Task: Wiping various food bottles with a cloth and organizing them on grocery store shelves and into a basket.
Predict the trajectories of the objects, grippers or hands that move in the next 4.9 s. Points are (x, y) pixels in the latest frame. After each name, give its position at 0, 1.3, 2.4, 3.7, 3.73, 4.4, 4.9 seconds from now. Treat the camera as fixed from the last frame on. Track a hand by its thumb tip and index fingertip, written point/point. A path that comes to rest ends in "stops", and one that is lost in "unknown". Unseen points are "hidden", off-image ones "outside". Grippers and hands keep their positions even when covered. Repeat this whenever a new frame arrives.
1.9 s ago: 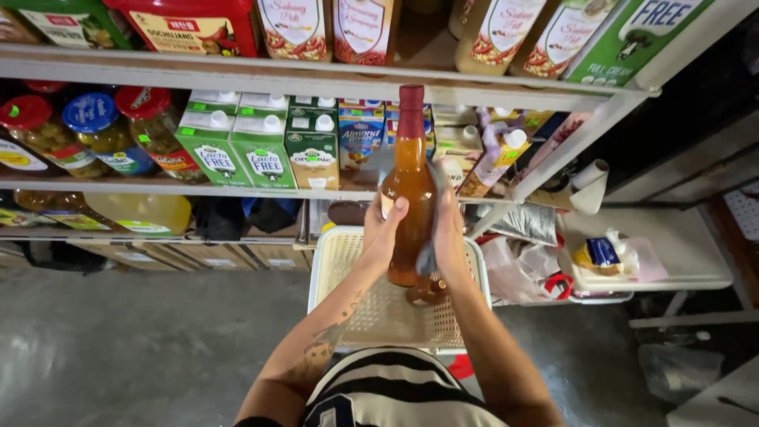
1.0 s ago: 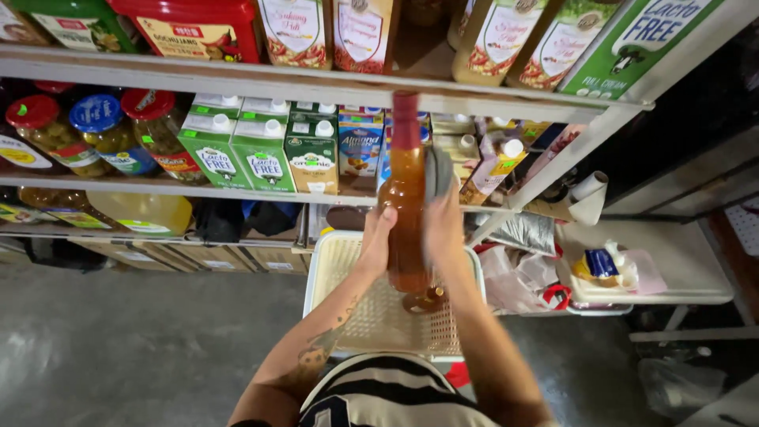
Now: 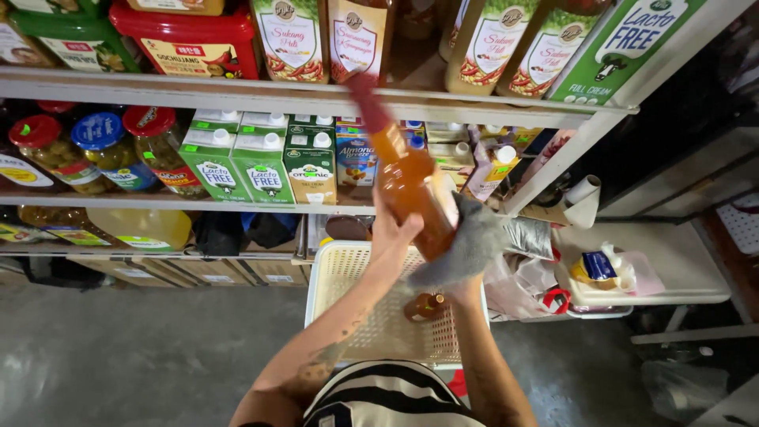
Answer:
tall amber bottle with maroon cap: (409, 184) (386, 201) (527, 138) outside outside outside outside
gray cloth: (466, 247) (412, 277) (433, 250) (428, 155) (427, 156) (428, 152) (427, 146)
left hand: (413, 212)/(386, 176) (358, 213)/(397, 180) (488, 193)/(491, 78) (446, 47)/(406, 2) (446, 47)/(405, 3) (446, 50)/(409, 34) (449, 20)/(425, 26)
right hand: (446, 227)/(439, 203) (414, 228)/(405, 233) (432, 207)/(446, 182) (443, 68)/(485, 34) (442, 69)/(486, 34) (455, 63)/(469, 35) (434, 69)/(449, 35)

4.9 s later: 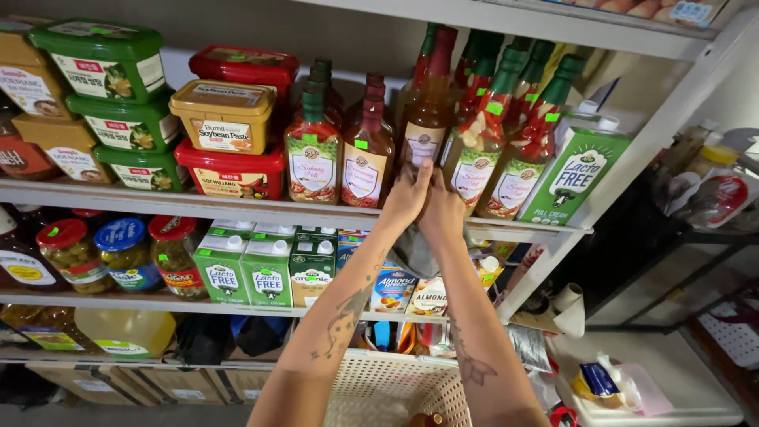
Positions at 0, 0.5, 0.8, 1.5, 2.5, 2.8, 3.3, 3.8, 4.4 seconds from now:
tall amber bottle with maroon cap: (426, 116) (427, 108) (430, 108) (428, 111) hidden hidden hidden hidden (414, 161)
tall amber bottle with maroon cap and green sticker: (425, 420) (425, 420) (425, 420) (425, 420) (425, 420) (425, 420) (407, 416) (394, 372) (367, 322)
gray cloth: (415, 249) (415, 242) (419, 241) (423, 240) (412, 414) outside (417, 421) (460, 329) (394, 300)
left hand: (427, 162)/(410, 163) (424, 152)/(411, 159) (427, 152)/(410, 162) (427, 152)/(414, 165) (440, 375)/(431, 349) outside outside (406, 404)/(388, 356) (362, 319)/(363, 304)
right hand: (418, 192)/(428, 170) (415, 187)/(425, 163) (417, 185)/(425, 173) (421, 187)/(425, 175) (423, 377)/(419, 365) (426, 422)/(423, 404) (425, 415)/(422, 405) (476, 326)/(476, 321) (393, 308)/(390, 293)

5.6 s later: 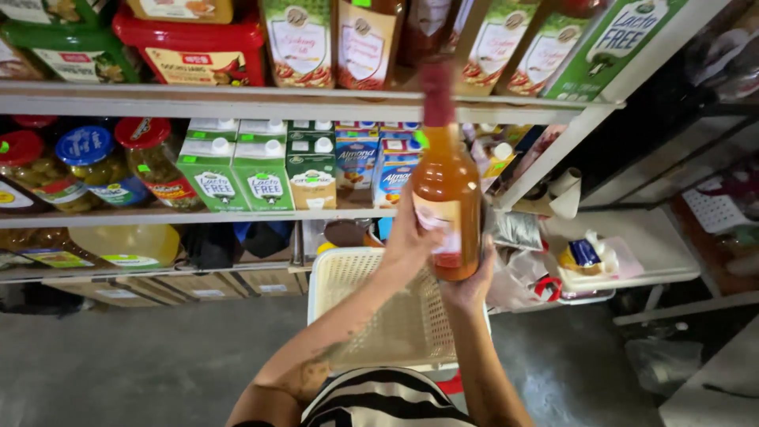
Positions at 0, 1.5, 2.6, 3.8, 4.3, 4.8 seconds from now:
tall amber bottle with maroon cap and green sticker: (447, 190) (460, 192) (431, 168) (481, 153) outside outside
gray cloth: (484, 231) (491, 209) (466, 219) (485, 209) (496, 57) (476, 50)
left hand: (432, 210)/(423, 175) (465, 201)/(442, 168) (452, 194)/(420, 163) (487, 201)/(460, 117) (486, 56)/outside (467, 31)/outside
right hand: (485, 242)/(458, 228) (485, 223)/(494, 196) (471, 223)/(477, 203) (453, 216)/(499, 154) (466, 65)/outside (454, 60)/outside

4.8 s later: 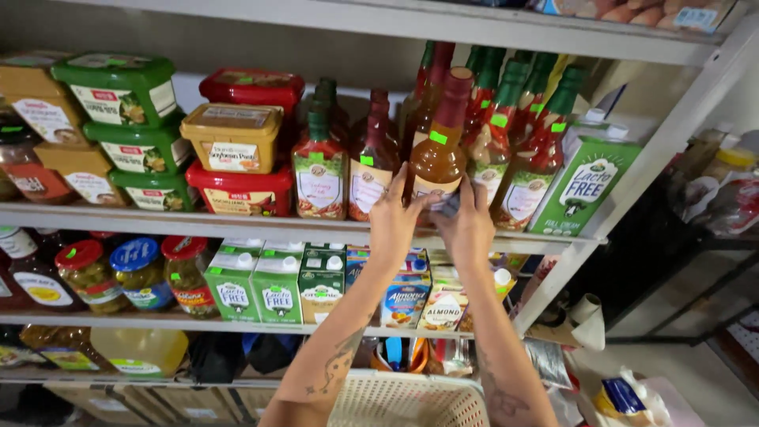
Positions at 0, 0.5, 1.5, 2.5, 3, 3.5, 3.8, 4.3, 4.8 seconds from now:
tall amber bottle with maroon cap and green sticker: (438, 160) (439, 148) (435, 143) (409, 199) stops
gray cloth: (447, 206) (446, 209) (436, 211) (384, 140) (486, 298) outside outside outside (422, 382)
small flat red sauce bottle: (371, 172) (371, 172) (371, 172) (363, 167) (433, 266) (428, 424) outside outside outside
left hand: (437, 195)/(404, 162) (438, 191)/(404, 165) (415, 204)/(406, 190) (387, 197)/(359, 151) (415, 286)/(420, 254) outside/(428, 416) outside outside (409, 351)/(410, 333)
right hand: (431, 212)/(463, 169) (441, 214)/(454, 197) (430, 203)/(450, 203) (375, 133)/(393, 123) (459, 278)/(472, 265) outside/(433, 413) outside outside (413, 376)/(425, 367)

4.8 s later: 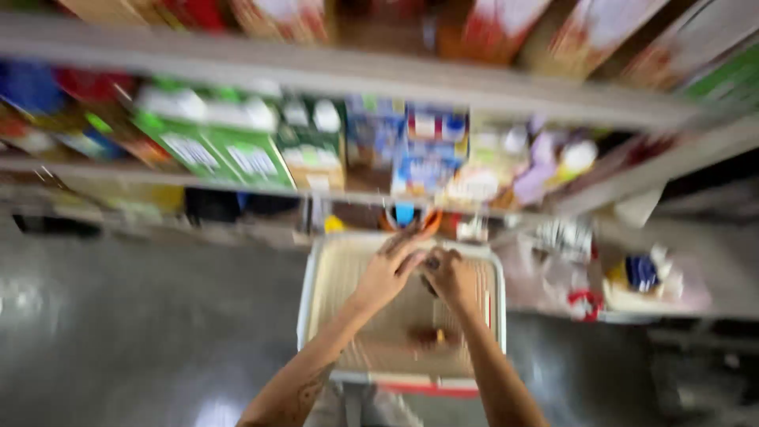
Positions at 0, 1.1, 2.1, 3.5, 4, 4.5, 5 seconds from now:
gray cloth: (431, 273) outside (453, 311) hidden outside outside (396, 195)
small flat red sauce bottle: hidden outside (430, 307) (424, 329) stops
small flat red sauce bottle: outside outside hidden hidden outside hidden (263, 275)
left hand: (422, 257)/(426, 234) (468, 8)/outside (411, 298)/(425, 305) outside outside (465, 10)/outside (370, 246)/(345, 147)
right hand: (421, 266)/(436, 257) outside (438, 309)/(449, 291) unknown

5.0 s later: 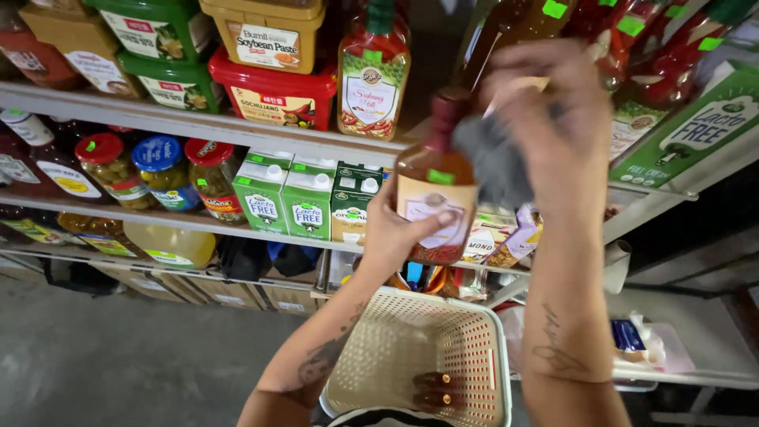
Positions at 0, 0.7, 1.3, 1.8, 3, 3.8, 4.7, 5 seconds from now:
gray cloth: (498, 154) (458, 337) (433, 391) (433, 389) (434, 99) (438, 60) (443, 65) (451, 35)
small flat red sauce bottle: (435, 196) (429, 317) (426, 382) (424, 366) hidden hidden (421, 366) (421, 366)
left hand: (449, 216)/(428, 170) (430, 338)/(418, 307) (413, 365)/(412, 372) (424, 362)/(425, 370) (454, 117)/(444, 125) (451, 134)/(448, 122) (445, 115)/(446, 115) (453, 101)/(452, 101)
right hand: (482, 106)/(502, 71) (442, 313)/(453, 305) (424, 373)/(436, 365) (428, 360)/(443, 358) (450, 106)/(431, 101) (432, 59)/(438, 57) (460, 171)/(462, 160) (471, 176)/(471, 161)

